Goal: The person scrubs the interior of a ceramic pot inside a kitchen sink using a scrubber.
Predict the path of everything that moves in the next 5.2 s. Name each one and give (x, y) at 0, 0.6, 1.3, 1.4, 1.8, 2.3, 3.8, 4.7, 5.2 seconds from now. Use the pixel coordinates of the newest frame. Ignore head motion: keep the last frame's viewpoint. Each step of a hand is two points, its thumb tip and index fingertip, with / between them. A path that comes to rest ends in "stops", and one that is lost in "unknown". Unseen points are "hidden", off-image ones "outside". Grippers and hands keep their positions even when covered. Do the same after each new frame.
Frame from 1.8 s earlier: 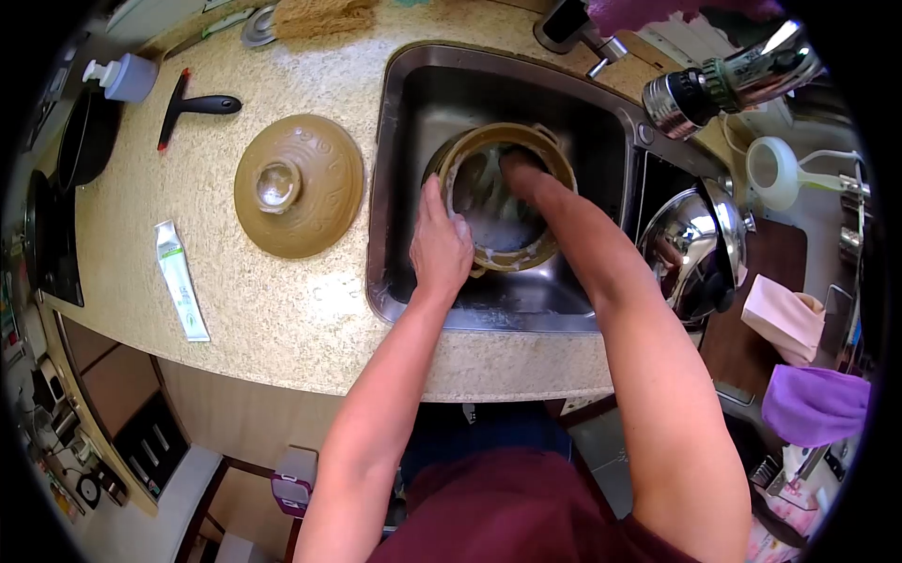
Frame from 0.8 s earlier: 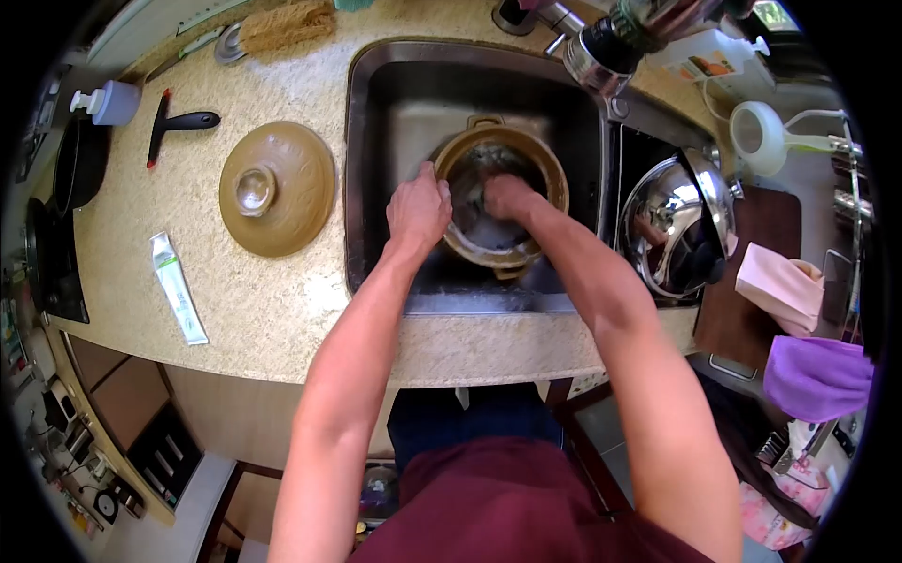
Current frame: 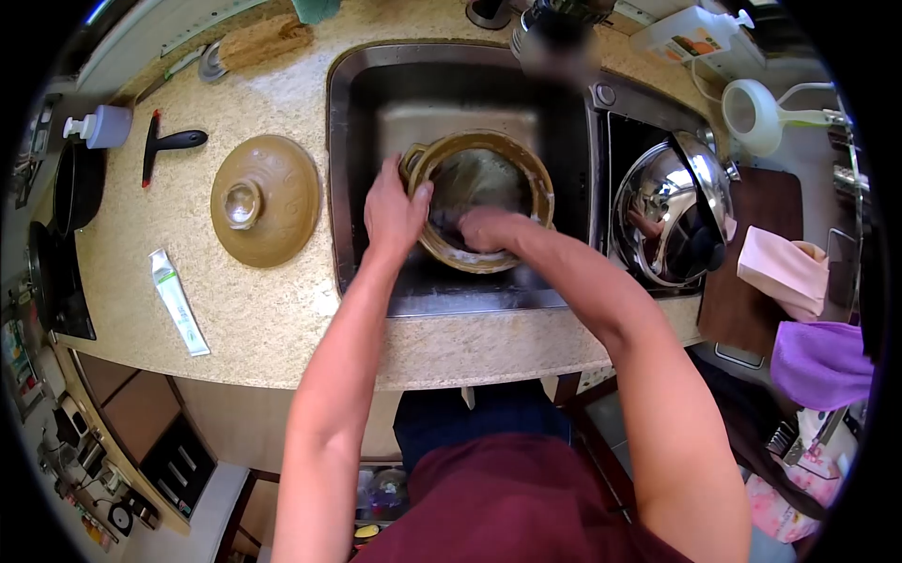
dark scrubber: (458, 225) (470, 190) (442, 185) (460, 164) (446, 181) (466, 166) (467, 182) hidden hidden
left hand: (425, 183)/(399, 170) (423, 188)/(398, 169) (411, 180)/(397, 168) (410, 181)/(396, 171) (411, 180)/(395, 169) (413, 180)/(392, 170) (412, 180)/(388, 172) (416, 179)/(391, 166) (417, 212)/(401, 196)
right hand: (466, 236)/(468, 235) (469, 208)/(468, 206) (436, 192)/(436, 194) (447, 175)/(450, 174) (436, 187)/(435, 184) (453, 182)/(455, 183) (461, 190)/(460, 189) (454, 227)/(453, 226) (448, 188)/(448, 182)

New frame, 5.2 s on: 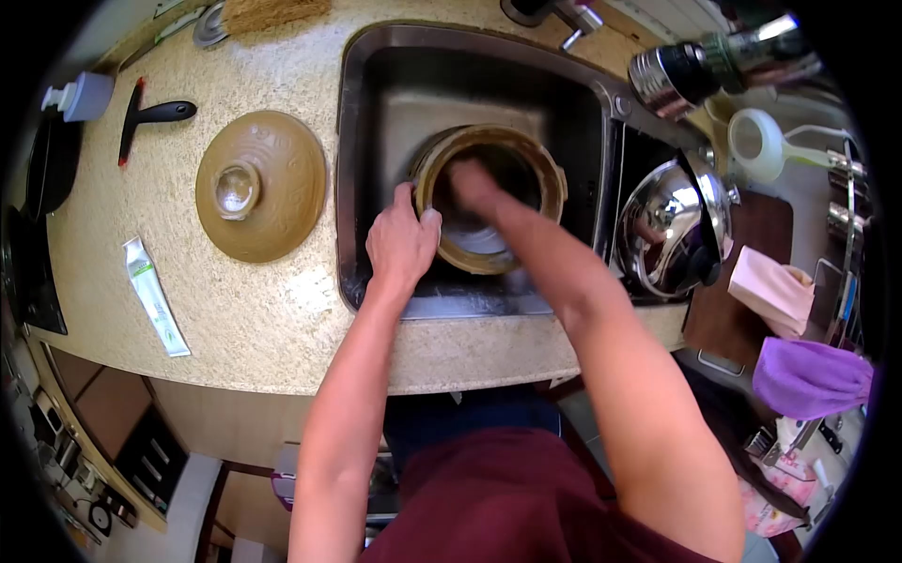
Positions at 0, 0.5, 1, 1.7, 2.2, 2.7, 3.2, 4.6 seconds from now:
brown ceramic pot: (488, 197) (487, 197) (489, 198) (488, 199) (487, 199) (486, 199) (488, 188) (477, 174)
dark scrubber: hidden (477, 158) (448, 180) (470, 162) (452, 214) (469, 191) (487, 167) (467, 136)
left hand: (429, 209)/(410, 189) (437, 224)/(427, 252) (440, 228)/(423, 254) (436, 228)/(418, 252) (440, 227)/(422, 242) (441, 229)/(421, 246) (444, 224)/(427, 238) (455, 232)/(446, 255)
right hand: (449, 182)/(448, 175) (469, 156)/(463, 156) (445, 196)/(444, 197) (466, 184)/(468, 184) (451, 212)/(454, 215) (434, 202)/(431, 202) (489, 175)/(488, 169) (464, 145)/(465, 145)

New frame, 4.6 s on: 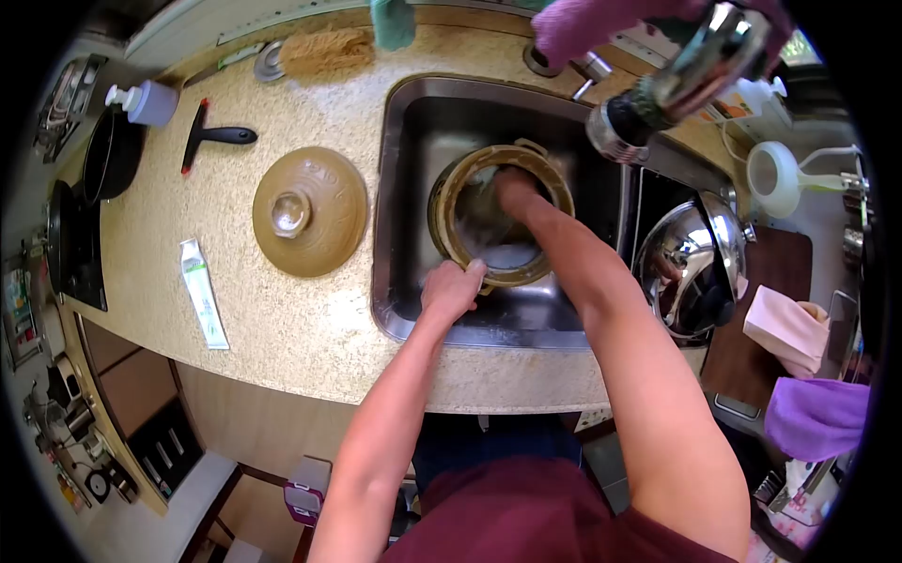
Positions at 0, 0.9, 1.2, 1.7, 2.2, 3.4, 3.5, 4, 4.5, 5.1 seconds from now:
left hand: (479, 267)/(472, 288) (469, 262)/(429, 229) (468, 264)/(431, 232) (469, 259)/(438, 231) (471, 256)/(444, 226) (475, 249)/(455, 236) (473, 249)/(453, 236) (471, 248)/(451, 236) (469, 243)/(454, 237) (466, 236)/(448, 236)
right hand: (496, 189)/(498, 188) (502, 198)/(498, 198) (496, 196)/(494, 194) (451, 198)/(446, 201) (461, 196)/(464, 199) (443, 246)/(439, 245) (438, 215)/(436, 219) (431, 227)/(430, 226) (451, 181)/(445, 185) (452, 198)/(445, 199)

